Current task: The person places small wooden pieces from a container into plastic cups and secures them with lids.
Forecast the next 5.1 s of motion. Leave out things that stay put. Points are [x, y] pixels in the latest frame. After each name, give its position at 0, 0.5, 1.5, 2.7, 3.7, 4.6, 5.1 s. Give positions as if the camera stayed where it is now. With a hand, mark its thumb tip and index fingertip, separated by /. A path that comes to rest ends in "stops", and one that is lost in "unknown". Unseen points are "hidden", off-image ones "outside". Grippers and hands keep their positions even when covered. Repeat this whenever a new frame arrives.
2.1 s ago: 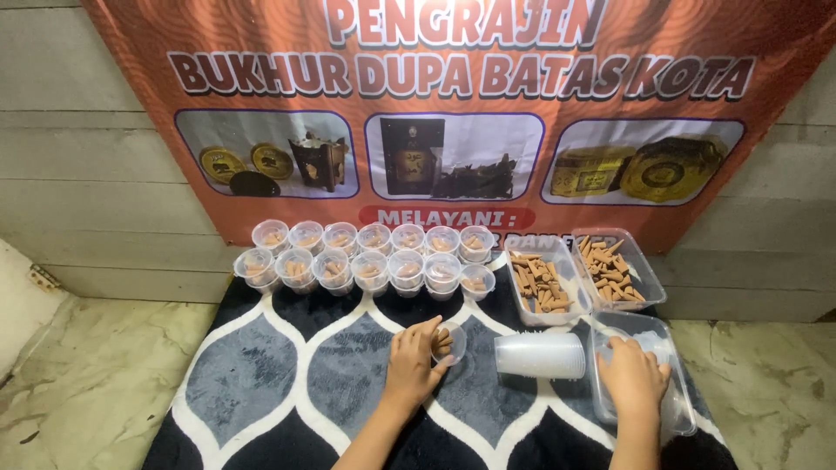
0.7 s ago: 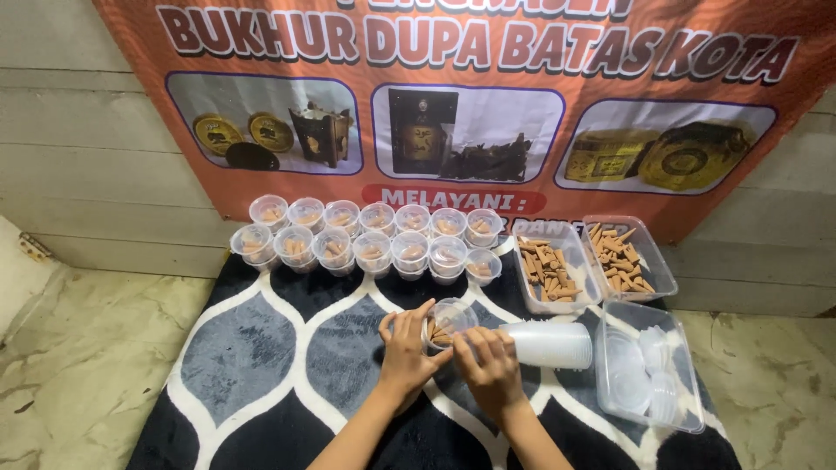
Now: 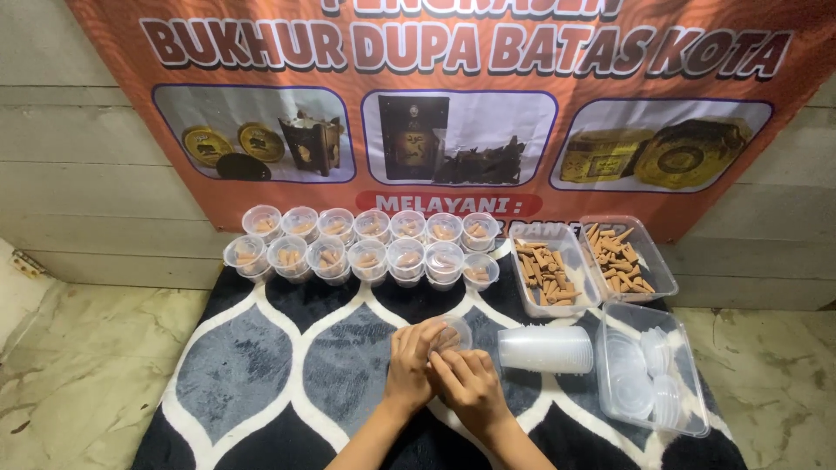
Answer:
clear plastic cup of wooden pieces: [441, 342] [444, 346] [456, 346] [444, 347] [444, 350] [447, 361] [460, 351]
round clear plastic lid: [451, 336] [451, 340] [458, 340] [444, 342] [444, 346] [447, 355] [461, 346]
left hand: [440, 352]/[443, 325] [446, 362]/[447, 331] [439, 372]/[435, 310] [431, 332]/[439, 322] [438, 336]/[443, 323] [447, 341]/[451, 330] [455, 350]/[451, 339]
right hand: [435, 366]/[433, 357] [434, 368]/[438, 358] [465, 345]/[470, 328] [461, 341]/[454, 318] [457, 342]/[448, 327] [450, 345]/[449, 334] [473, 337]/[473, 331]

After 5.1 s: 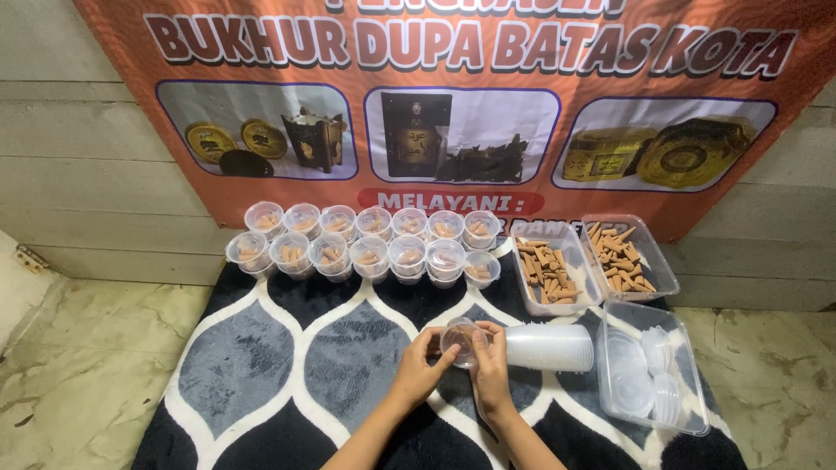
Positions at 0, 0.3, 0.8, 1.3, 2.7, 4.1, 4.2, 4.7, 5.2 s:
clear plastic cup of wooden pieces: [461, 347] [454, 357] [452, 356] [452, 352] [448, 351] [449, 348] [450, 346] [443, 346] [449, 349]
round clear plastic lid: [462, 342] [454, 349] [453, 350] [452, 346] [450, 345] [450, 342] [450, 339] [443, 338] [449, 344]
left hand: [456, 346]/[453, 335] [451, 342]/[452, 330] [451, 340]/[453, 329] [443, 336]/[446, 330] [444, 338]/[442, 326] [441, 334]/[438, 329] [443, 335]/[440, 327] [432, 331]/[436, 318] [442, 335]/[442, 322]
right hand: [474, 333]/[475, 327] [456, 345]/[461, 329] [452, 343]/[454, 328] [463, 340]/[474, 335] [453, 345]/[459, 323] [454, 345]/[456, 319] [455, 344]/[457, 318] [455, 344]/[461, 333] [453, 345]/[457, 327]

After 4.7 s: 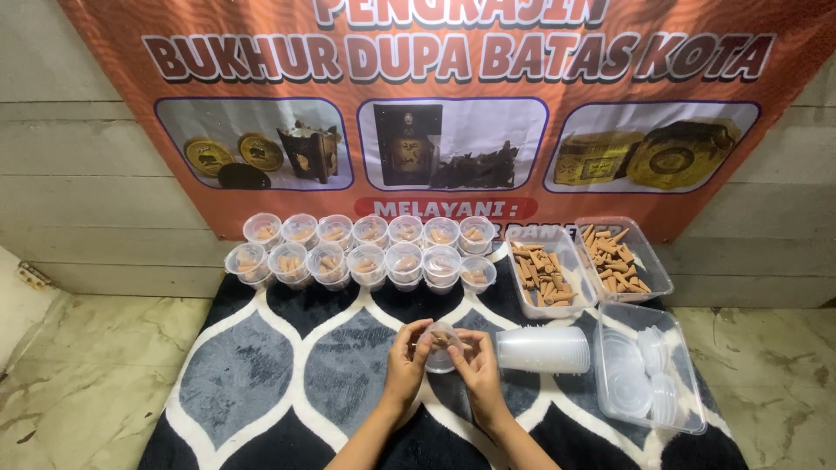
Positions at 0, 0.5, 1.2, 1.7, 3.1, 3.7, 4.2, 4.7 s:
clear plastic cup of wooden pieces: [440, 351] [446, 354] [445, 358] [455, 351] [446, 347] [457, 340] [444, 357] [462, 341]
round clear plastic lid: [440, 343] [446, 349] [445, 352] [455, 346] [446, 341] [457, 335] [444, 350] [463, 336]
left hand: [429, 336]/[433, 324] [439, 340]/[439, 327] [443, 344]/[441, 329] [455, 354]/[446, 332] [435, 337]/[435, 327] [456, 353]/[448, 337] [444, 342]/[444, 334] [454, 353]/[451, 339]
right hand: [452, 349]/[459, 338] [450, 349]/[454, 331] [451, 350]/[461, 335] [462, 343]/[462, 325] [451, 346]/[460, 322] [460, 342]/[472, 310] [447, 348]/[447, 333] [472, 337]/[472, 322]

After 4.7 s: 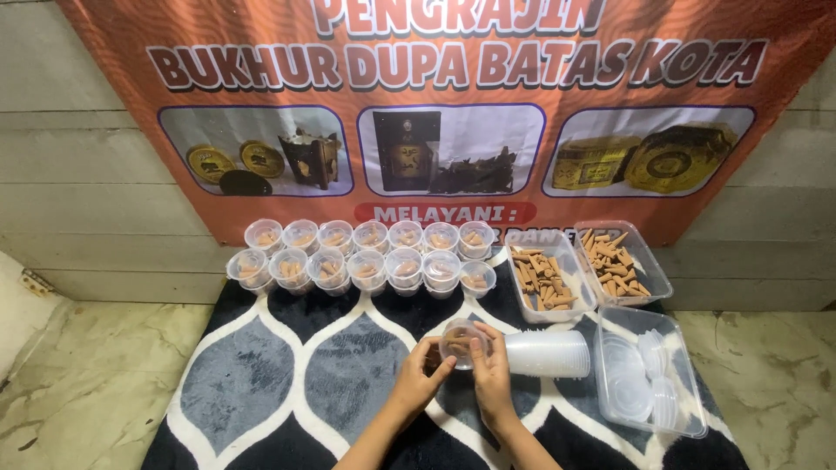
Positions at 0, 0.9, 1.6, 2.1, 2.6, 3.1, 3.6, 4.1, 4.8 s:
clear plastic cup of wooden pieces: [462, 346] [454, 349] [451, 355] [452, 353] [453, 358] [442, 358] [454, 346] [448, 359] [448, 357]
round clear plastic lid: [464, 341] [454, 344] [451, 350] [452, 346] [455, 353] [442, 351] [454, 342] [448, 354] [448, 349]
left hand: [455, 358]/[451, 344] [450, 352]/[446, 341] [442, 344]/[443, 340] [445, 349]/[444, 338] [449, 352]/[449, 337] [437, 344]/[438, 332] [450, 353]/[444, 334] [442, 345]/[446, 331] [440, 344]/[442, 334]
right hand: [472, 341]/[472, 327] [462, 348]/[466, 327] [456, 352]/[457, 330] [465, 348]/[471, 339] [454, 351]/[457, 332] [450, 354]/[457, 340] [461, 346]/[465, 320] [447, 354]/[452, 333] [459, 348]/[468, 341]

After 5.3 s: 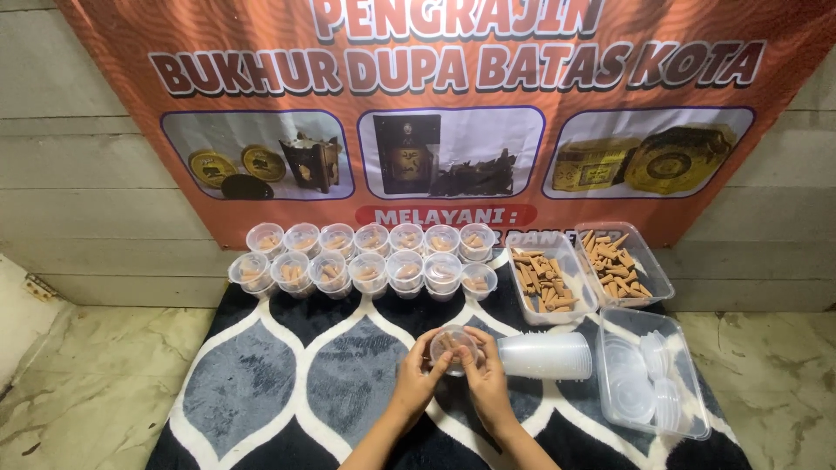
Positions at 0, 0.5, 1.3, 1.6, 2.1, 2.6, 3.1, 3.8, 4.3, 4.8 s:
clear plastic cup of wooden pieces: [453, 352] [444, 360] [441, 352] [442, 355] [436, 342] [486, 297] [488, 281] [480, 265] stops
round clear plastic lid: [453, 347] [444, 354] [441, 348] [441, 350] [436, 337] [486, 292] [488, 276] [479, 262] stops
left hand: [450, 354]/[445, 332] [439, 345]/[441, 334] [430, 341]/[434, 327] [428, 341]/[437, 329] [412, 338]/[423, 335] [471, 385]/[460, 348] [471, 385]/[459, 348] [471, 386]/[459, 350] [473, 386]/[462, 348] [510, 381]/[502, 336]
right hand: [459, 349]/[462, 330] [451, 355]/[461, 348] [448, 359]/[457, 332] [449, 358]/[458, 347] [441, 373]/[431, 353] [487, 319]/[491, 305] [491, 295]/[496, 283] [494, 319]/[480, 288] [515, 342]/[510, 324] [534, 358]/[516, 337]

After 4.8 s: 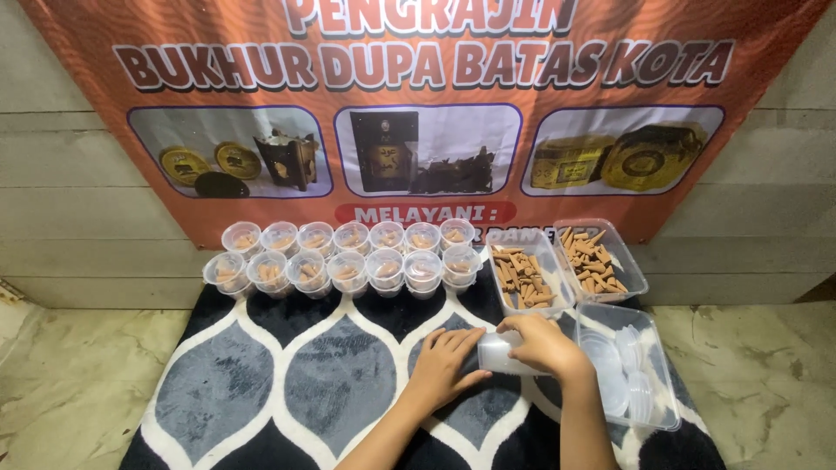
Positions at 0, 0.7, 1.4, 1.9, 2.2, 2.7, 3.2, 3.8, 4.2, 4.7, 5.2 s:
clear plastic cup: [492, 352] [458, 349] stops
small brown wooden cones: hidden hidden hidden hidden hidden hidden hidden [535, 289] [486, 330] [452, 362] [452, 362]
left hand: [491, 376]/[482, 331] [460, 381]/[454, 332] stops
right hand: [514, 352]/[497, 332] [531, 340]/[505, 330] [522, 304]/[519, 296] [516, 311]/[535, 275] [515, 309]/[535, 293] [517, 305]/[518, 305] [520, 307]/[521, 290] [527, 292]/[528, 290] [472, 333]/[481, 336] [476, 315]/[491, 325] [523, 289]/[532, 313]

